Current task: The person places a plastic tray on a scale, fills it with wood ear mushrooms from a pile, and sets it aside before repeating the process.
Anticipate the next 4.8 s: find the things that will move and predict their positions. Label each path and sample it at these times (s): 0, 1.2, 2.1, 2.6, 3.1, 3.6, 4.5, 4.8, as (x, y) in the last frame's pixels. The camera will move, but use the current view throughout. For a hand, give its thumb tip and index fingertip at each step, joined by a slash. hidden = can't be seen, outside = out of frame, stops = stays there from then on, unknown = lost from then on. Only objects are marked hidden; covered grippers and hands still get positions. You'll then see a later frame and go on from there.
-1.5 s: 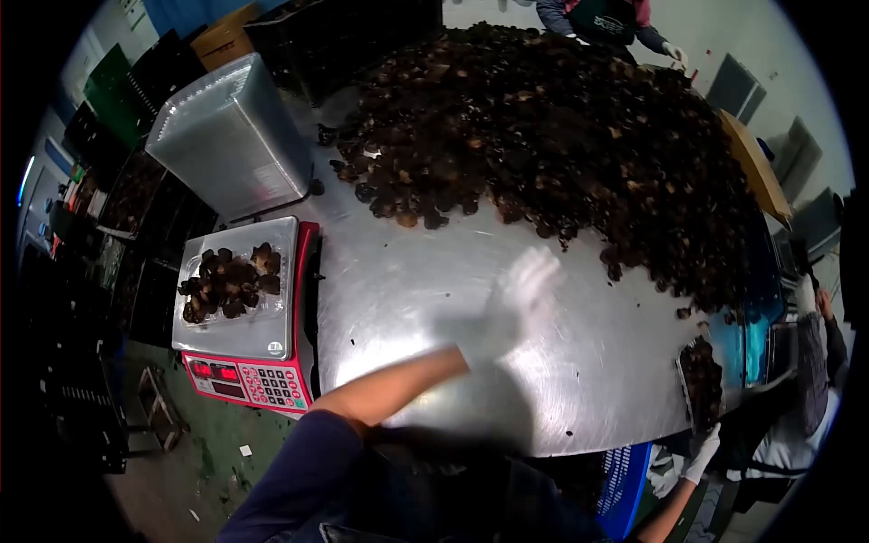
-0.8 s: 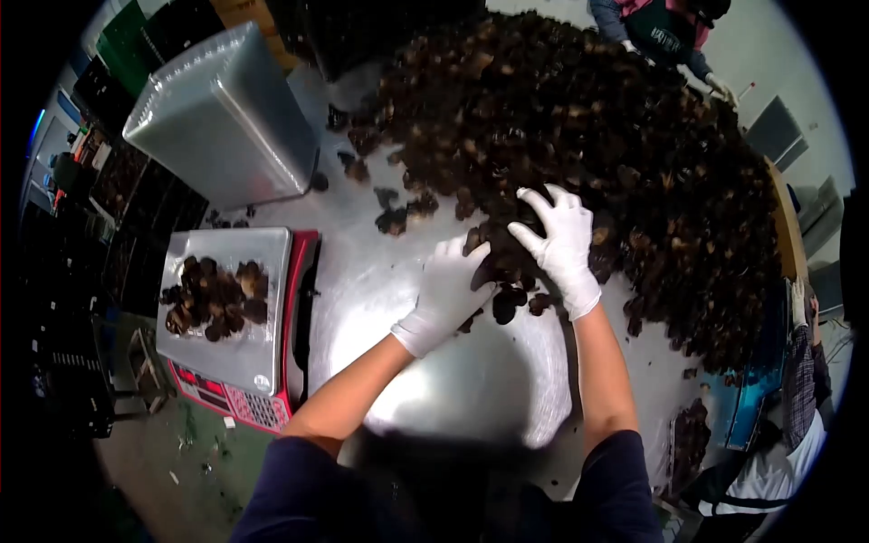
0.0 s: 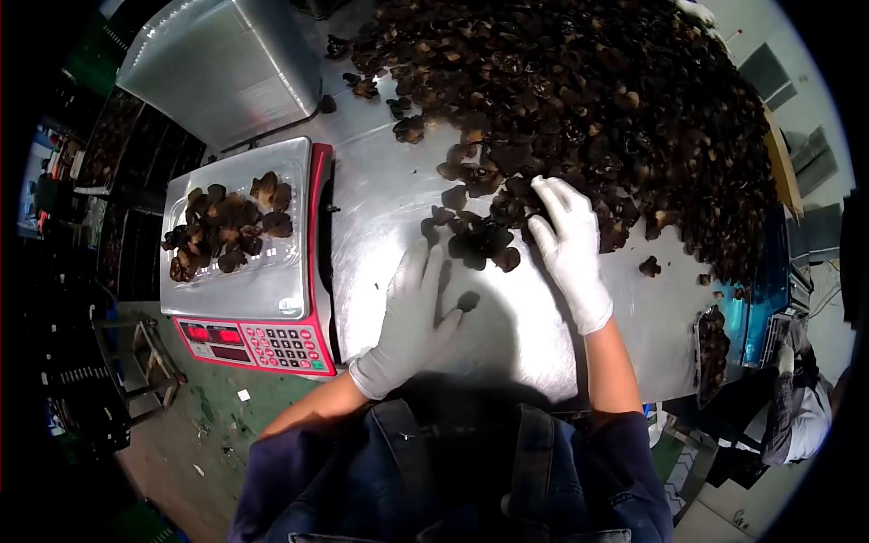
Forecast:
handful of wood ear mushrooms: (489, 233) (486, 249) (488, 251) (471, 251) (236, 215) hidden hidden hidden
handful of wood ear mushrooms: hidden hidden hidden hidden hidden (466, 237) (502, 252) (491, 262)
left hand: (458, 313)/(437, 248) (431, 238)/(435, 226) (484, 297)/(476, 247) (439, 280)/(429, 244) (242, 239)/(213, 196) (355, 310)/(312, 248) (490, 276)/(466, 197) (472, 308)/(470, 236)
right hand: (538, 222)/(539, 190) (525, 266)/(541, 231) (577, 362)/(579, 335) (489, 270)/(485, 245) (252, 231)/(241, 186) (468, 258)/(474, 225) (502, 272)/(531, 224) (502, 293)/(514, 249)

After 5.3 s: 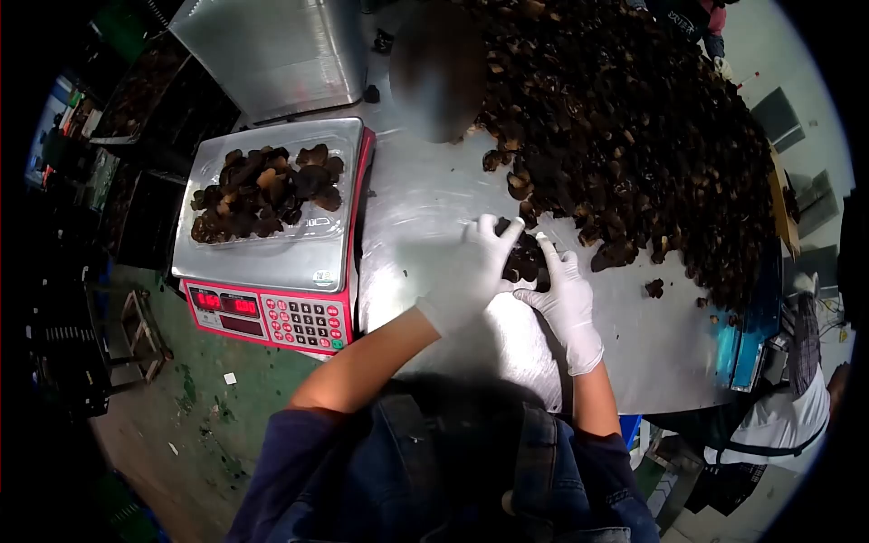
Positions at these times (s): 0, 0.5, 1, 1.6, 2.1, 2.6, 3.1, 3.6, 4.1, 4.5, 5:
clear plastic tray of mushrooms: (266, 193) (266, 193) (266, 193) (240, 199) (254, 191) (358, 205) (647, 356) (684, 389) (695, 385) stops
empty clear plastic tray: hidden hidden hidden hidden hidden hidden hidden outside outside (227, 163) (268, 203)
handful of wood ear mushrooms: (524, 258) (507, 242) (221, 169) hidden hidden hidden hidden hidden hidden hidden hidden
left hand: (506, 278)/(515, 218) (482, 256)/(487, 228) (219, 179)/(212, 156) (173, 170)/(191, 154) (171, 180)/(176, 169) (270, 192)/(264, 167) (447, 74)/(425, 13) outside outside (242, 221)/(252, 200) (503, 293)/(493, 226)
right hand: (518, 295)/(542, 236) (499, 254)/(501, 231) (249, 195)/(244, 165) (268, 157)/(266, 143) (341, 122)/(353, 99) (464, 162)/(441, 155) (695, 396)/(689, 379) (700, 425)/(699, 417) (657, 255)/(669, 250) (629, 281)/(635, 266) (584, 220)/(603, 193)

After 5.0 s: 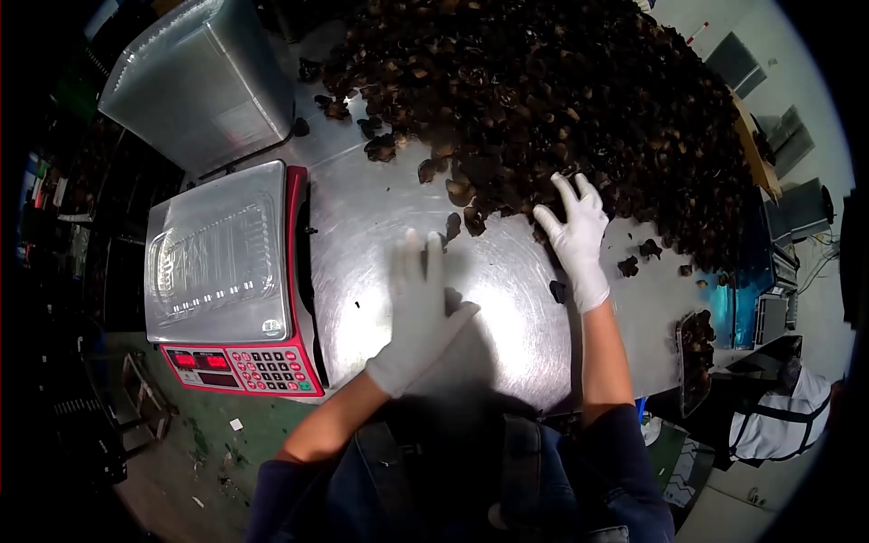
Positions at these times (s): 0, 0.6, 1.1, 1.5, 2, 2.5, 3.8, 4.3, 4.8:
bunch of wood ear mushrooms: hidden (509, 301) (495, 304) (504, 297) (508, 304) (513, 304) (464, 338) (477, 327) (478, 311)
left hand: (464, 310)/(438, 243) (495, 178)/(503, 148) (448, 319)/(443, 280) (478, 244)/(479, 224) (498, 206)/(511, 184) (493, 298)/(496, 278) (448, 307)/(453, 282) (443, 235)/(441, 235) (470, 189)/(469, 182)
right hand: (542, 214)/(558, 182) (556, 183)/(567, 160) (540, 316)/(550, 276) (533, 273)/(540, 247) (534, 219)/(539, 192) (582, 260)/(591, 230) (473, 373)/(487, 304) (526, 259)/(529, 262) (527, 287)/(526, 276)

